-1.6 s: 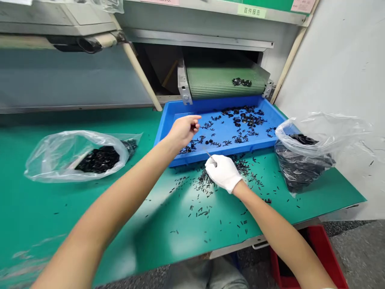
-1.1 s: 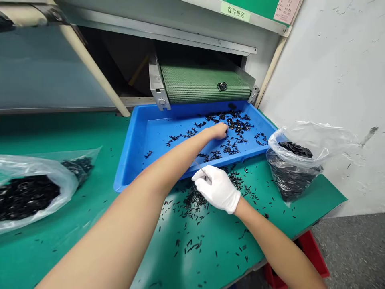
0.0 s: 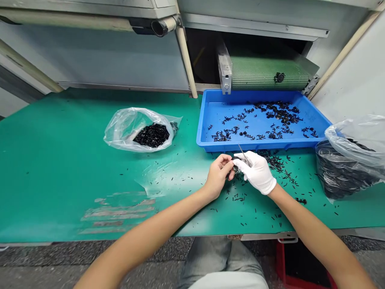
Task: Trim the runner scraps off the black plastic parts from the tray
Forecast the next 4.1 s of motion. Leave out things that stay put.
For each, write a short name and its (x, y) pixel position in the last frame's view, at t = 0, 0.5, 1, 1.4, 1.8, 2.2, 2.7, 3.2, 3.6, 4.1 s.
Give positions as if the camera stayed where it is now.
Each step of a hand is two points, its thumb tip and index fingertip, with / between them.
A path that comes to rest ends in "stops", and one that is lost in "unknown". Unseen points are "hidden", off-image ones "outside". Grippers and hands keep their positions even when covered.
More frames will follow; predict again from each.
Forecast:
thin metal trimming knife: (245, 157) (249, 149) (253, 146) (267, 140) (277, 137) (250, 149) (244, 157) (251, 148) (267, 139) (277, 135)
handful of small black plastic parts: (235, 168) (242, 166) (251, 106) (251, 115) (251, 127) (241, 168) (237, 165) (219, 132) hidden hidden
left hand: (235, 161)/(232, 164) (243, 159)/(238, 172) (256, 100)/(257, 102) (271, 118)/(270, 117) (251, 123)/(247, 131) (244, 158)/(240, 169) (244, 164)/(239, 171) (222, 132)/(221, 130) (274, 105)/(269, 114) (274, 122)/(271, 121)
right hand: (234, 162)/(233, 160) (242, 152)/(242, 163) (250, 147)/(247, 153) (261, 136)/(255, 141) (265, 134)/(266, 126) (238, 161)/(242, 163) (242, 158)/(243, 166) (247, 154)/(251, 159) (263, 137)/(264, 148) (271, 132)/(266, 141)

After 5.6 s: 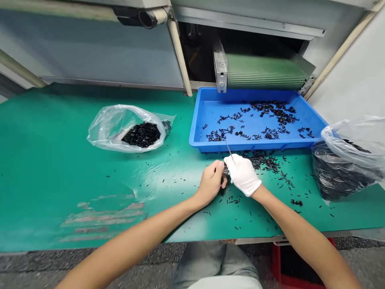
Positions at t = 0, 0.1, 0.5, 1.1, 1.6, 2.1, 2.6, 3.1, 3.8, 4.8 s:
thin metal trimming knife: (230, 153) (235, 151) (237, 153) (239, 147) (262, 143) (253, 155) (239, 156) (242, 152) (247, 148) (273, 137)
handful of small black plastic parts: (226, 169) (224, 168) (203, 134) (230, 111) (242, 100) (220, 158) (230, 163) (231, 160) (226, 111) (236, 121)
left hand: (224, 162)/(222, 175) (223, 162)/(220, 175) (210, 121)/(204, 130) (259, 112)/(259, 111) (240, 98)/(240, 105) (230, 154)/(229, 156) (234, 161)/(226, 171) (235, 159)/(229, 169) (233, 104)/(232, 104) (248, 112)/(249, 115)
right hand: (226, 158)/(228, 168) (230, 153)/(231, 166) (238, 157)/(239, 166) (245, 145)/(245, 152) (258, 137)/(252, 139) (239, 156)/(237, 146) (234, 158)/(231, 162) (237, 153)/(237, 160) (244, 147)/(238, 149) (265, 133)/(261, 127)

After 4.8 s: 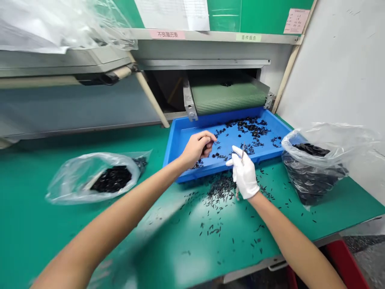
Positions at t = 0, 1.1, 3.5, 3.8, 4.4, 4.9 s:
thin metal trimming knife: (242, 157) (209, 190) (231, 195) (231, 180) (208, 196) (202, 191)
handful of small black plastic parts: (205, 149) (206, 203) (197, 155) (186, 156) (184, 203) (183, 205)
left hand: (213, 139)/(216, 141) (205, 196)/(203, 210) (200, 161)/(202, 158) (188, 161)/(185, 156) (183, 205)/(187, 199) (181, 208)/(185, 199)
right hand: (232, 155)/(231, 149) (207, 195)/(211, 202) (226, 163)/(222, 164) (228, 161)/(226, 163) (200, 188)/(203, 194) (201, 197)/(199, 200)

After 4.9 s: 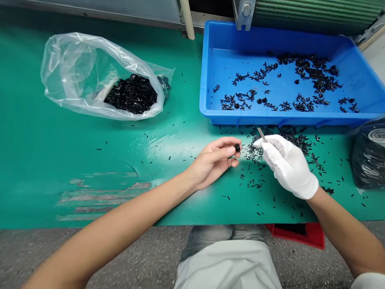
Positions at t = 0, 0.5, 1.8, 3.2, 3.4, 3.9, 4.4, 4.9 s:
thin metal trimming knife: (264, 139) (255, 152) (243, 151) (279, 133) (277, 133) (264, 142) (260, 153) (286, 142)
handful of small black plastic parts: (237, 149) (235, 147) (232, 142) hidden hidden (253, 155) (254, 158) (246, 157)
left hand: (238, 152)/(239, 142) (236, 151)/(236, 143) (238, 145)/(234, 138) (259, 113)/(252, 120) (248, 128)/(245, 132) (265, 148)/(248, 151) (264, 159)/(249, 157) (256, 162)/(249, 167)
right hand: (262, 145)/(255, 149) (255, 156)/(251, 160) (243, 156)/(233, 161) (266, 139)/(262, 120) (264, 133)/(258, 124) (248, 159)/(256, 152) (248, 162)/(243, 151) (277, 154)/(259, 142)

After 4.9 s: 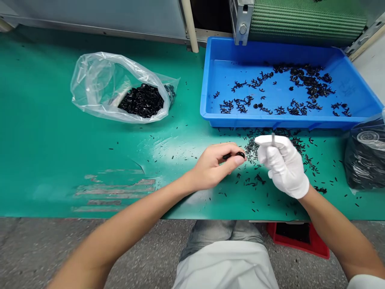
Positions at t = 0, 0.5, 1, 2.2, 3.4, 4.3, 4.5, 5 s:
thin metal trimming knife: (273, 141) (256, 161) (253, 168) (249, 160) (273, 158) (264, 152) (263, 152) (256, 158)
handful of small black plastic parts: (238, 155) (234, 161) (234, 165) (234, 153) hidden (236, 155) (235, 153) (243, 159)
left hand: (246, 158)/(242, 164) (241, 165)/(232, 166) (248, 175)/(238, 177) (236, 159)/(241, 160) (256, 104)/(251, 104) (245, 158)/(243, 154) (247, 159)/(241, 154) (247, 163)/(246, 167)
right hand: (265, 152)/(251, 142) (255, 163)/(241, 150) (249, 171)/(234, 161) (255, 161)/(245, 149) (264, 135)/(255, 142) (246, 149)/(247, 154) (245, 155)/(241, 150) (240, 166)/(239, 170)

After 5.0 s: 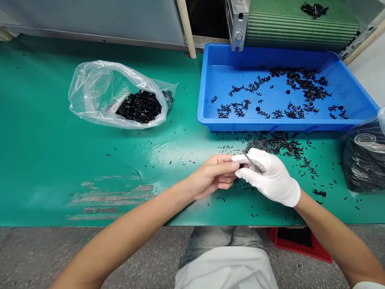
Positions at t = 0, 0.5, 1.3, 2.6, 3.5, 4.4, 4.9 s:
thin metal trimming knife: (254, 163) (254, 160) (242, 156) (263, 159) (280, 143) (278, 142) (267, 157)
handful of small black plastic parts: (241, 165) (233, 153) (229, 154) (234, 168) hidden (258, 147) (250, 163)
left hand: (245, 168)/(244, 172) (236, 158)/(238, 159) (234, 158)/(235, 151) (237, 166)/(237, 173) (255, 109)/(253, 111) (262, 143)/(249, 145) (251, 167)/(250, 168)
right hand: (237, 171)/(237, 175) (248, 163)/(237, 156) (247, 164)/(239, 148) (242, 172)/(240, 166) (271, 130)/(263, 136) (254, 155)/(255, 137) (243, 169)/(243, 162)

